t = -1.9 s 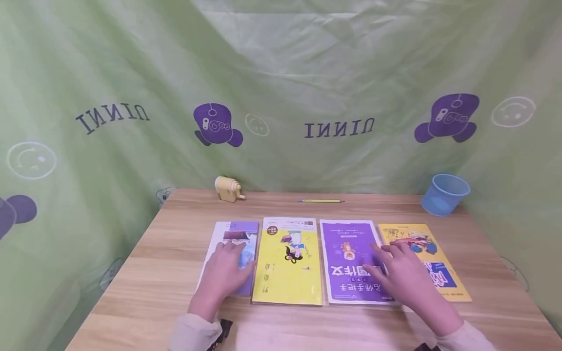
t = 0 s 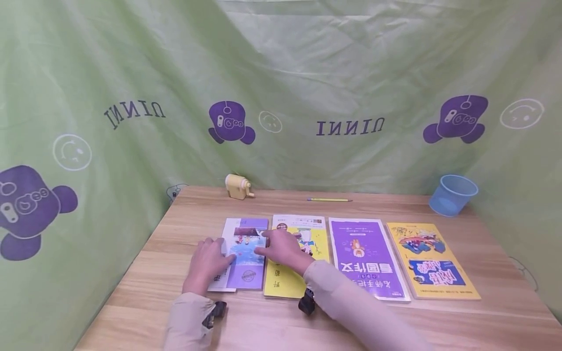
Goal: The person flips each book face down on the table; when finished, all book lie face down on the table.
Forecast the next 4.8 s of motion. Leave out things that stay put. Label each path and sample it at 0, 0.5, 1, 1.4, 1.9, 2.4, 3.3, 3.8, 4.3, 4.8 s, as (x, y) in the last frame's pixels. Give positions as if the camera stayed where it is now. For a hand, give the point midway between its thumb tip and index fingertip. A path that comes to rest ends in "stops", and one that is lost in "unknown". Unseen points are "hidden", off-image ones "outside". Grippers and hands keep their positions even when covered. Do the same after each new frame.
right hand: (257, 244) (253, 251) (255, 260) (255, 261) (254, 262) (257, 260) (264, 253) (265, 243) (264, 240) (261, 234)

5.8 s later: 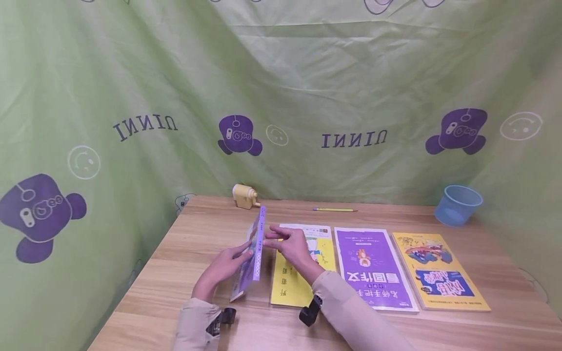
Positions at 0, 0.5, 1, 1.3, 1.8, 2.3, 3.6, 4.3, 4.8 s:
left hand: (251, 248) (252, 245) (252, 242) (253, 242) (255, 241) (254, 241) (232, 239) (228, 241) (222, 245)
right hand: (266, 236) (264, 238) (260, 240) (259, 240) (261, 240) (261, 239) (251, 253) (248, 259) (249, 263)

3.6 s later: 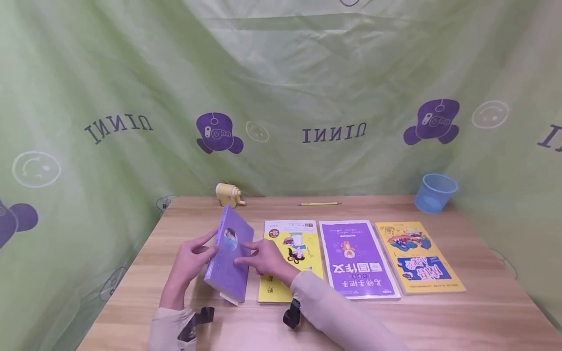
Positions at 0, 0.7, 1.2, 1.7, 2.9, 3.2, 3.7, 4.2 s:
left hand: (216, 240) (212, 243) (206, 247) (204, 255) (205, 265) stops
right hand: (237, 254) (233, 260) (235, 264) (240, 271) (249, 276) stops

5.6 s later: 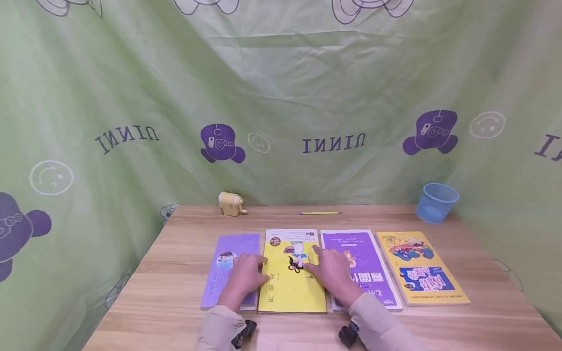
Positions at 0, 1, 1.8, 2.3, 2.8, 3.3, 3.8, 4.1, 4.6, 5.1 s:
lemon-yellow book with white band: (292, 269) (292, 269) (292, 269) (292, 268) (292, 266) (292, 264) (291, 261) (291, 260) (295, 257) (297, 257)
left hand: (268, 272) (268, 276) (268, 276) (268, 276) (270, 274) (274, 273) (276, 271) (278, 269) (282, 269) (287, 267)
right hand: (309, 258) (304, 273) (306, 267) (308, 258) (313, 253) (321, 249) (320, 247) (319, 244) stops

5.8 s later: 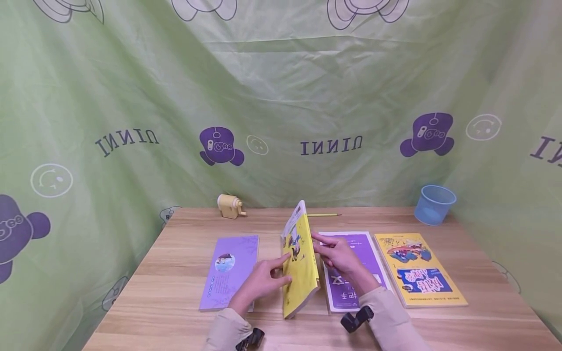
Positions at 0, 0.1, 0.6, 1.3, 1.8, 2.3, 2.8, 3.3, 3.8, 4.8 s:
lemon-yellow book with white band: (299, 259) (299, 260) (301, 260) (301, 261) (295, 261) (288, 262) (284, 263) (282, 264) (282, 266) (290, 269)
left hand: (291, 268) (292, 268) (296, 268) (299, 265) (288, 248) (276, 246) (268, 247) (264, 249) (258, 251) (263, 277)
right hand: (312, 242) (311, 241) (308, 242) (306, 244) (302, 250) (297, 272) (293, 274) (292, 276) (295, 275) (307, 275)

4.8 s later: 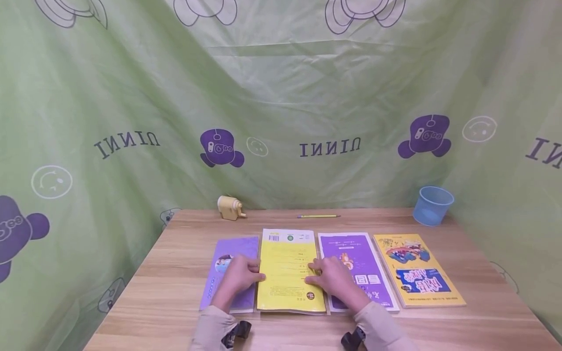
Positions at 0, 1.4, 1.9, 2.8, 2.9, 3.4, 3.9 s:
left hand: (263, 278) (271, 270) (312, 276) (331, 282) (332, 282) (331, 285) (331, 289)
right hand: (307, 275) (309, 271) (343, 256) (376, 267) stops

